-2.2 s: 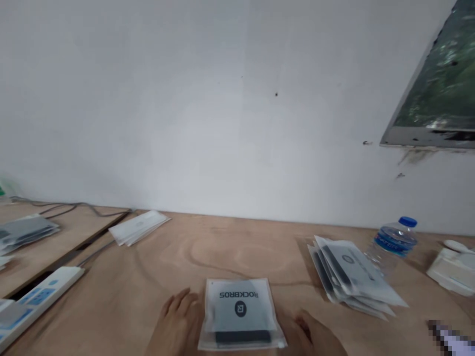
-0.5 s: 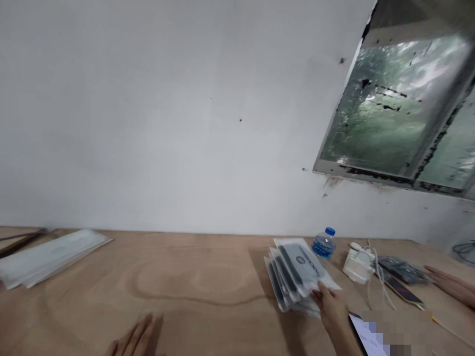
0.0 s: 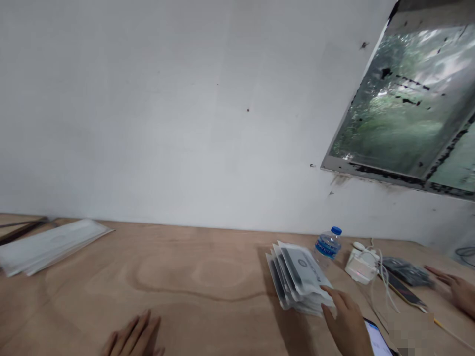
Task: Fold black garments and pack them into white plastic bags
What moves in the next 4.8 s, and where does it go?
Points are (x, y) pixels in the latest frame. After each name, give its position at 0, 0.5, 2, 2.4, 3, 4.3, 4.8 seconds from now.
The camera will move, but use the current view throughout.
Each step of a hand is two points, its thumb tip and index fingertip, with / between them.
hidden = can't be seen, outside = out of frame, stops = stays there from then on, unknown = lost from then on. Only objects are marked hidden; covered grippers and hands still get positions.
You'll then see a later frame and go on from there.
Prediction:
translucent white ROCKBROS bag: (304, 269) (229, 355) (185, 354) outside outside stops
translucent white ROCKBROS bag: (305, 283) (305, 283) (305, 283) (305, 283) (305, 283) (311, 277) (290, 306)
black balaclava: hidden hidden outside outside outside (204, 289) (204, 289)
right hand: (326, 304)/(322, 290) (235, 354)/(229, 337) (209, 334)/(207, 328) (230, 314)/(225, 318) outside/(267, 355) (305, 300)/(296, 282) unknown

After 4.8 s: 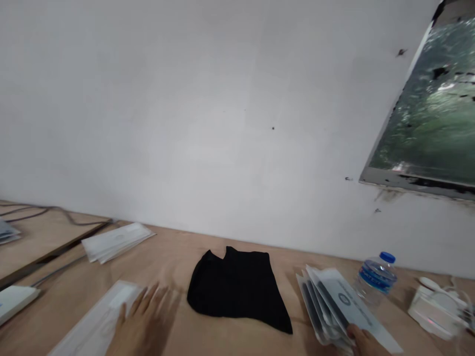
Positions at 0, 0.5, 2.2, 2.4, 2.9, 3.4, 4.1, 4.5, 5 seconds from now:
translucent white ROCKBROS bag: (327, 332) outside (114, 338) (106, 333) stops
black balaclava: hidden hidden outside outside (248, 341) (247, 287) (257, 256) (244, 281) (242, 284)
left hand: (160, 315)/(168, 291) outside (104, 315)/(98, 314) outside/(207, 315) (202, 301)/(195, 300) (197, 295)/(201, 292) (211, 225)/(207, 226) (194, 305)/(200, 299) (190, 305)/(196, 296)

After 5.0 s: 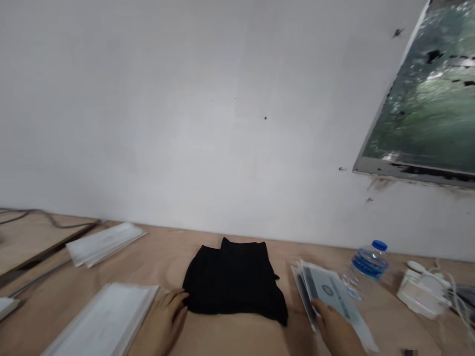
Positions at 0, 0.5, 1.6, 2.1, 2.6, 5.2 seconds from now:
translucent white ROCKBROS bag: (335, 302) outside outside outside stops
translucent white ROCKBROS bag: hidden (334, 306) (334, 306) (334, 306) (334, 306) outside
black balaclava: hidden hidden (249, 346) outside outside (234, 286)
right hand: (324, 319)/(308, 309) (228, 342)/(224, 348) (251, 328)/(245, 322) outside (301, 348)/(303, 348) outside

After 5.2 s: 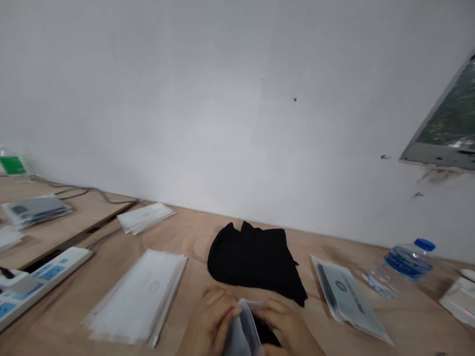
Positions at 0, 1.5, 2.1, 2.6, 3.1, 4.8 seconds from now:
translucent white ROCKBROS bag: (243, 331) (143, 279) stops
translucent white ROCKBROS bag: (349, 297) (349, 297) (349, 297) (349, 288) (348, 339) (222, 311)
black balaclava: (266, 334) (261, 319) (260, 254) stops
left hand: (236, 310)/(243, 323) (214, 293)/(205, 287) (217, 264)/(221, 261) (217, 273)/(220, 262) (216, 277)/(220, 265) (200, 314)/(199, 327)
right hand: (253, 343)/(244, 331) (319, 302)/(317, 306) (308, 284)/(299, 278) (338, 309)/(330, 289) (288, 339)/(284, 332) unknown

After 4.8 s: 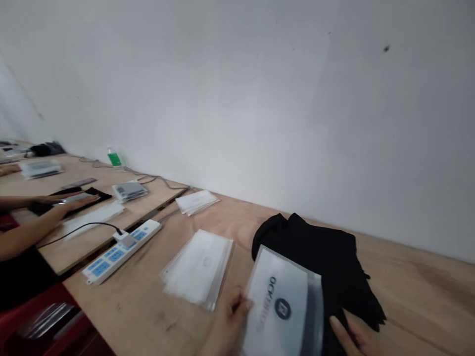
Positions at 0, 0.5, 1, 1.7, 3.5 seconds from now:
translucent white ROCKBROS bag: (282, 307) (194, 241) stops
black balaclava: (327, 321) (323, 340) (322, 342) (309, 253) (305, 234)
left hand: (248, 295)/(247, 305) (233, 267)/(235, 252) (261, 300)/(252, 290) (260, 257)/(266, 244) (256, 236)/(264, 233)

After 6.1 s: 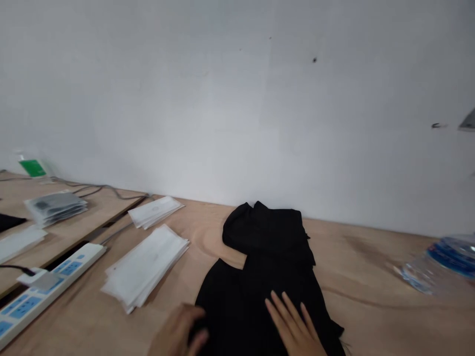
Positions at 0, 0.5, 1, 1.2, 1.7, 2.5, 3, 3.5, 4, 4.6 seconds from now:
black balaclava: (263, 305) (262, 308) (260, 310) (267, 301) (267, 292) (267, 306) (262, 303) (261, 301) (262, 301) (266, 297)

